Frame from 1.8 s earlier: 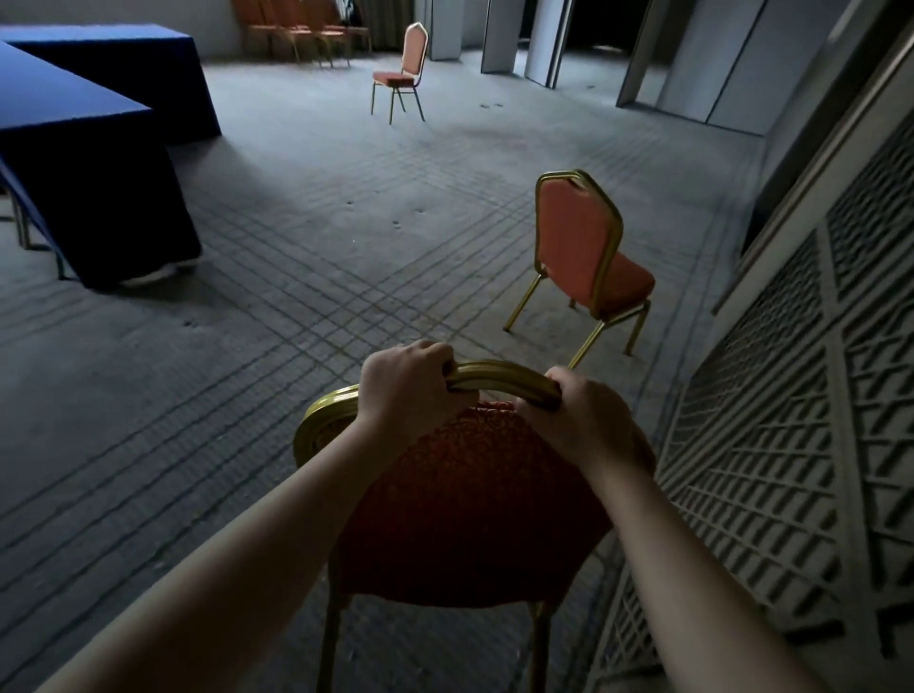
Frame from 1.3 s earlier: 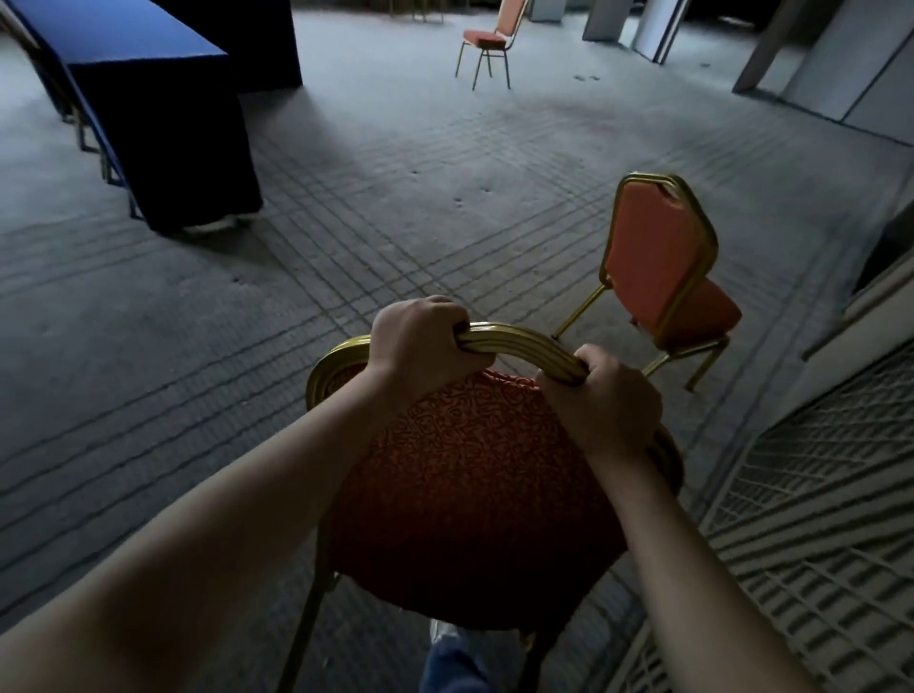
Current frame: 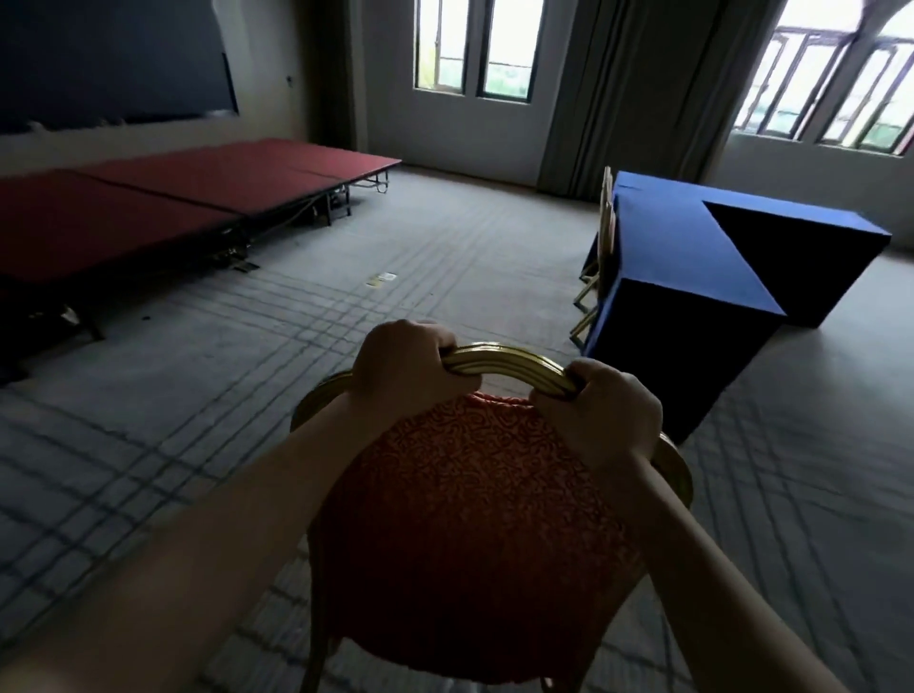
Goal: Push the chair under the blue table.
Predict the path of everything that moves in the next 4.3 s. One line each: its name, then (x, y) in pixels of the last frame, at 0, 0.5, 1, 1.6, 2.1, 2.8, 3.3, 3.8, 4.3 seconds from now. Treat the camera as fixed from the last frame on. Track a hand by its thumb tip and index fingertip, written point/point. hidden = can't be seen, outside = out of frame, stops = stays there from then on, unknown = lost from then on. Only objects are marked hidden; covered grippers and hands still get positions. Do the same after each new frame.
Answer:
red banquet chair with gold frame: (478, 529) (476, 289) (479, 212) (490, 170) (494, 149) (505, 134) (523, 127) (546, 124) (575, 123)
left hand: (477, 373)/(455, 365) (466, 216)/(447, 221) (476, 165)/(467, 167) (486, 135)/(479, 138) (494, 122)/(489, 122) (506, 113)/(501, 113) (527, 111)/(523, 111) (550, 110)/(548, 110) (585, 111)/(585, 112)
right hand: (533, 388)/(556, 390) (495, 224)/(509, 228) (496, 173)/(506, 178) (500, 140)/(507, 144) (506, 125)/(511, 128) (515, 115)/(518, 118) (534, 114)/(537, 116) (557, 111)/(559, 113) (590, 115)/(591, 116)

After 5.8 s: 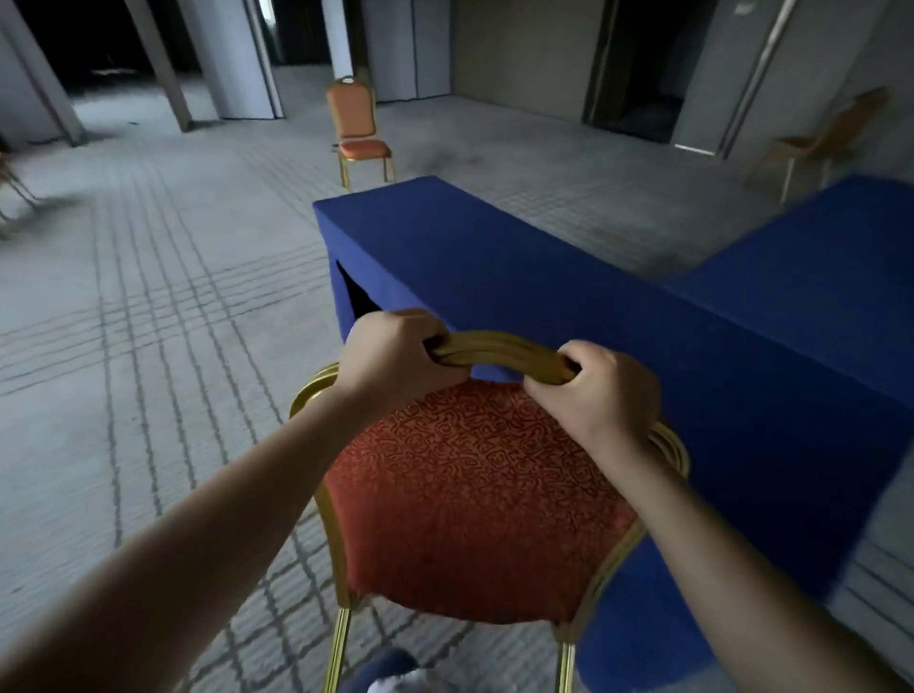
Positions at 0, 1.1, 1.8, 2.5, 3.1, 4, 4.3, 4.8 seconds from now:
red banquet chair with gold frame: (478, 500) (563, 343) (487, 429) (391, 503) (416, 472) (470, 409) (485, 388) (523, 385)
left hand: (463, 361)/(429, 358) (591, 320)/(578, 307) (508, 410)/(505, 386) (394, 492)/(420, 473) (403, 462)/(423, 455) (475, 391)/(497, 395) (486, 368)/(511, 376) (521, 378)/(540, 379)
right hand: (530, 373)/(569, 391) (615, 331)/(644, 352) (522, 419)/(558, 430) (416, 534)/(458, 520) (439, 492)/(443, 491) (525, 428)/(522, 417) (535, 404)/(531, 394) (569, 402)/(562, 395)

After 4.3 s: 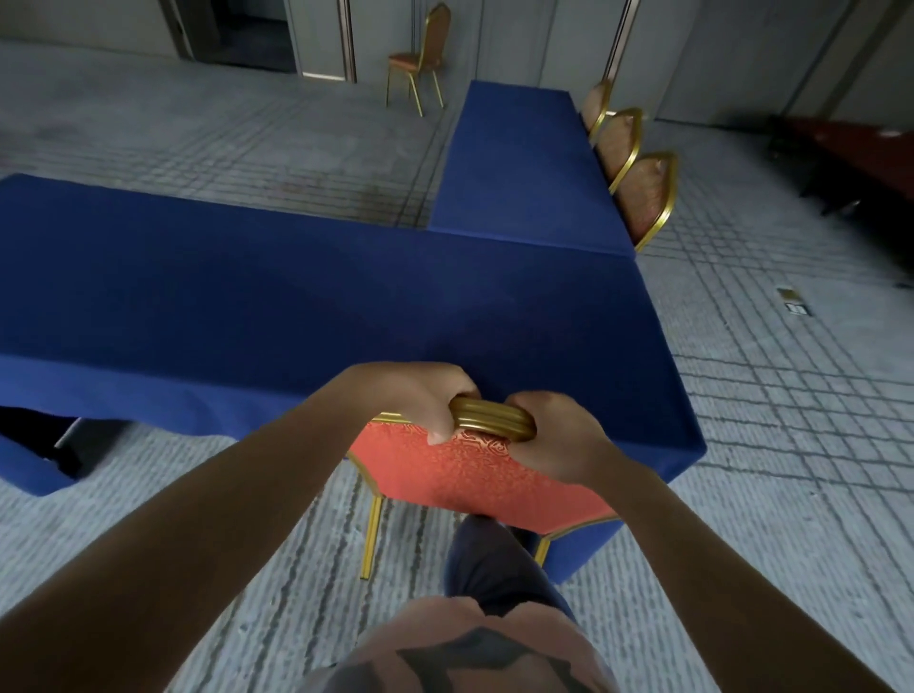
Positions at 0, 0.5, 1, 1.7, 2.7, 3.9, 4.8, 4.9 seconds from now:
red banquet chair with gold frame: (478, 474) (476, 426) (464, 439) (486, 453) (503, 484) (466, 529) hidden hidden
left hand: (434, 439)/(461, 427) (451, 414)/(468, 401) (437, 437)/(450, 435) (465, 449)/(485, 442) (478, 454)/(498, 436) outside outside outside
right hand: (516, 443)/(519, 439) (518, 408)/(510, 406) (491, 447)/(489, 436) (515, 461)/(502, 445) (525, 471)/(516, 429) (90, 643)/(57, 576) outside outside

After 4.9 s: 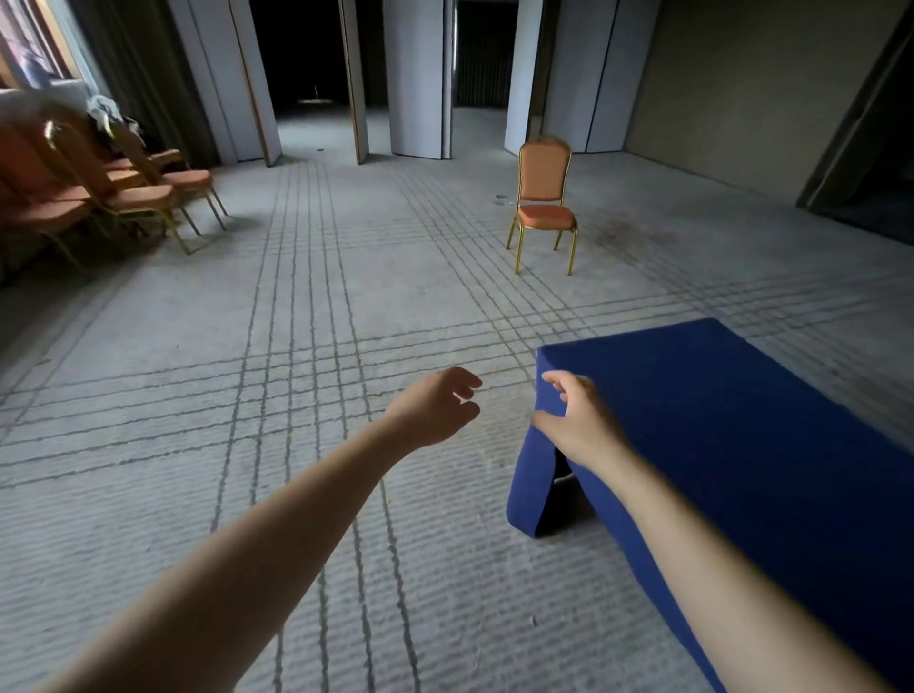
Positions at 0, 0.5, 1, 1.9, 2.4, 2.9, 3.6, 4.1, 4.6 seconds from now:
left hand: (475, 408)/(478, 387) (456, 263)/(457, 255) (459, 201)/(462, 196) (462, 127)/(465, 123) (477, 120)/(479, 117) (487, 117)/(489, 115) (524, 114)/(528, 113) (550, 126)/(554, 128) (552, 133)/(551, 139)
right hand: (533, 408)/(542, 371) (486, 267)/(492, 252) (484, 203)/(491, 195) (475, 127)/(482, 121) (488, 118)/(493, 113) (495, 118)/(502, 114) (527, 121)/(536, 122) (541, 133)/(553, 134) (539, 136)/(546, 140)

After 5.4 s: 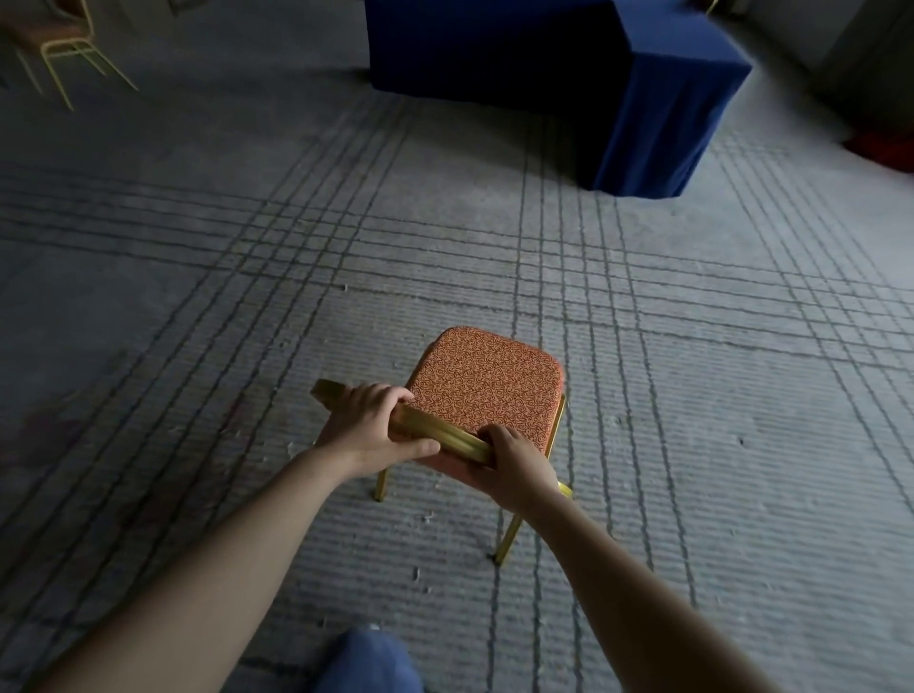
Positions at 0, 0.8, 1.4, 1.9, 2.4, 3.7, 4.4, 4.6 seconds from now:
red banquet chair with gold frame: (457, 443) (471, 402) (491, 357) (517, 304) (533, 275) (608, 191) (722, 147) (748, 146)
left hand: (434, 445)/(412, 399) (463, 337)/(438, 316) (504, 244)/(476, 236) (545, 147)/(529, 144) (569, 105)/(542, 110) (653, 30)/(627, 38) outside/(761, 8) (818, 3)/(797, 11)
right hand: (460, 462)/(473, 438) (497, 367)/(513, 343) (528, 260)/(558, 269) (572, 171)/(606, 188) (594, 125)/(620, 141) (676, 51)/(694, 61) (805, 8)/(819, 21) (839, 9)/(850, 22)

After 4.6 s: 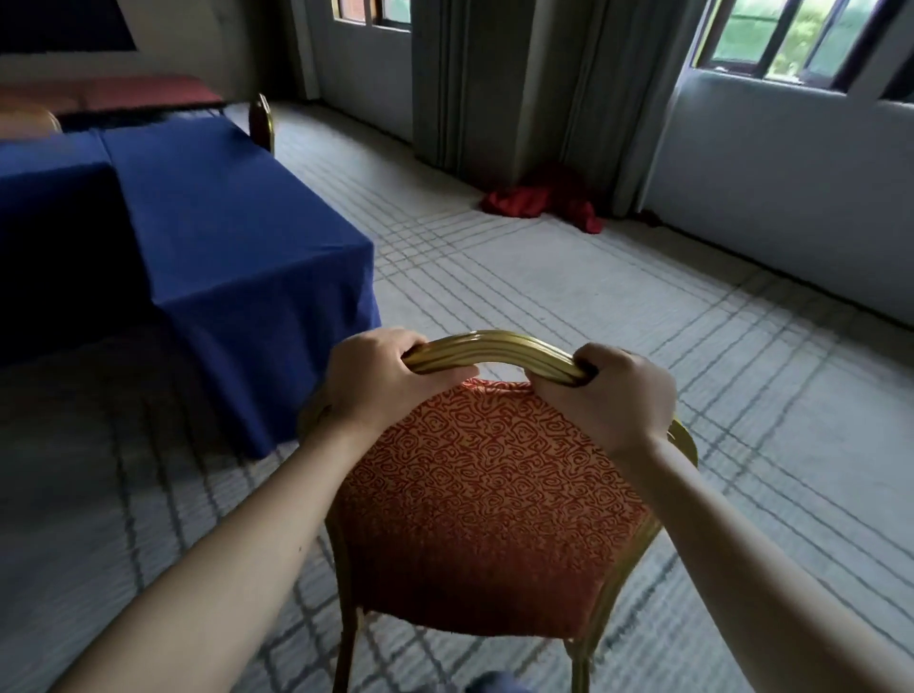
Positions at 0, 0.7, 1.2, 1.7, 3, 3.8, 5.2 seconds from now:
red banquet chair with gold frame: (486, 507) (544, 219) (517, 153) (479, 120) (316, 95) (319, 94) (373, 112)
left hand: (472, 366)/(426, 365) (531, 164)/(505, 175) (507, 109)/(486, 118) (460, 88)/(444, 97) (289, 71)/(285, 83) (304, 80)/(304, 88) (379, 119)/(371, 119)
right hand: (531, 367)/(575, 385) (559, 166)/(576, 172) (527, 114)/(540, 119) (472, 90)/(482, 90) (286, 74)/(290, 75) (295, 83)/(294, 82) (375, 108)/(371, 105)

